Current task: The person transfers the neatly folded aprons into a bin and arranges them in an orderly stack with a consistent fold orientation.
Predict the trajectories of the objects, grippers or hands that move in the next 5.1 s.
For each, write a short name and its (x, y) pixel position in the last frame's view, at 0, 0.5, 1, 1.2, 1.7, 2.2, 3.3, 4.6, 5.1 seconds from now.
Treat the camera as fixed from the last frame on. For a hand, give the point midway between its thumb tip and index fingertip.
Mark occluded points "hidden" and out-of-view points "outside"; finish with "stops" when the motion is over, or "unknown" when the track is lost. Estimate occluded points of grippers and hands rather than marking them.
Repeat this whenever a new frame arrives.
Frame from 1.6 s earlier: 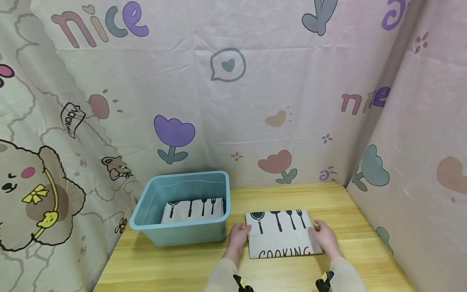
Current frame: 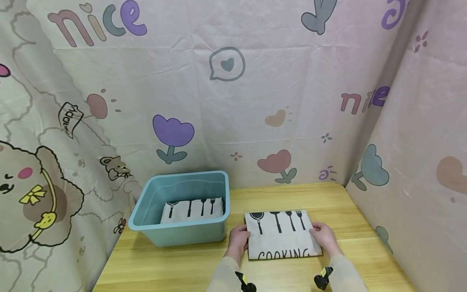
folded white apron with utensil print: (282, 234) (281, 234) (282, 235) (282, 233) (281, 233) (282, 231) (290, 213) (263, 197) (247, 195)
left hand: (246, 232) (245, 231) (243, 231) (243, 230) (241, 229) (242, 227) (247, 207) (218, 189) (201, 188)
right hand: (310, 230) (310, 230) (310, 231) (310, 229) (309, 228) (310, 227) (320, 209) (297, 193) (282, 190)

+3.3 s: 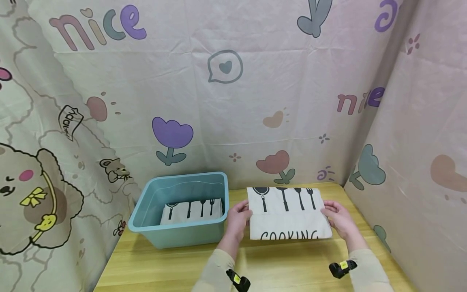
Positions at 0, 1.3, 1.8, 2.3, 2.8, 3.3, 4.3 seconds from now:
folded white apron with utensil print: (288, 213) (262, 197) (246, 195) (233, 193) (222, 192) (212, 192) (195, 192)
left hand: (246, 207) (217, 190) (201, 189) (186, 187) (174, 187) (165, 188) (148, 189)
right hand: (318, 209) (295, 192) (280, 189) (267, 186) (255, 184) (245, 184) (227, 184)

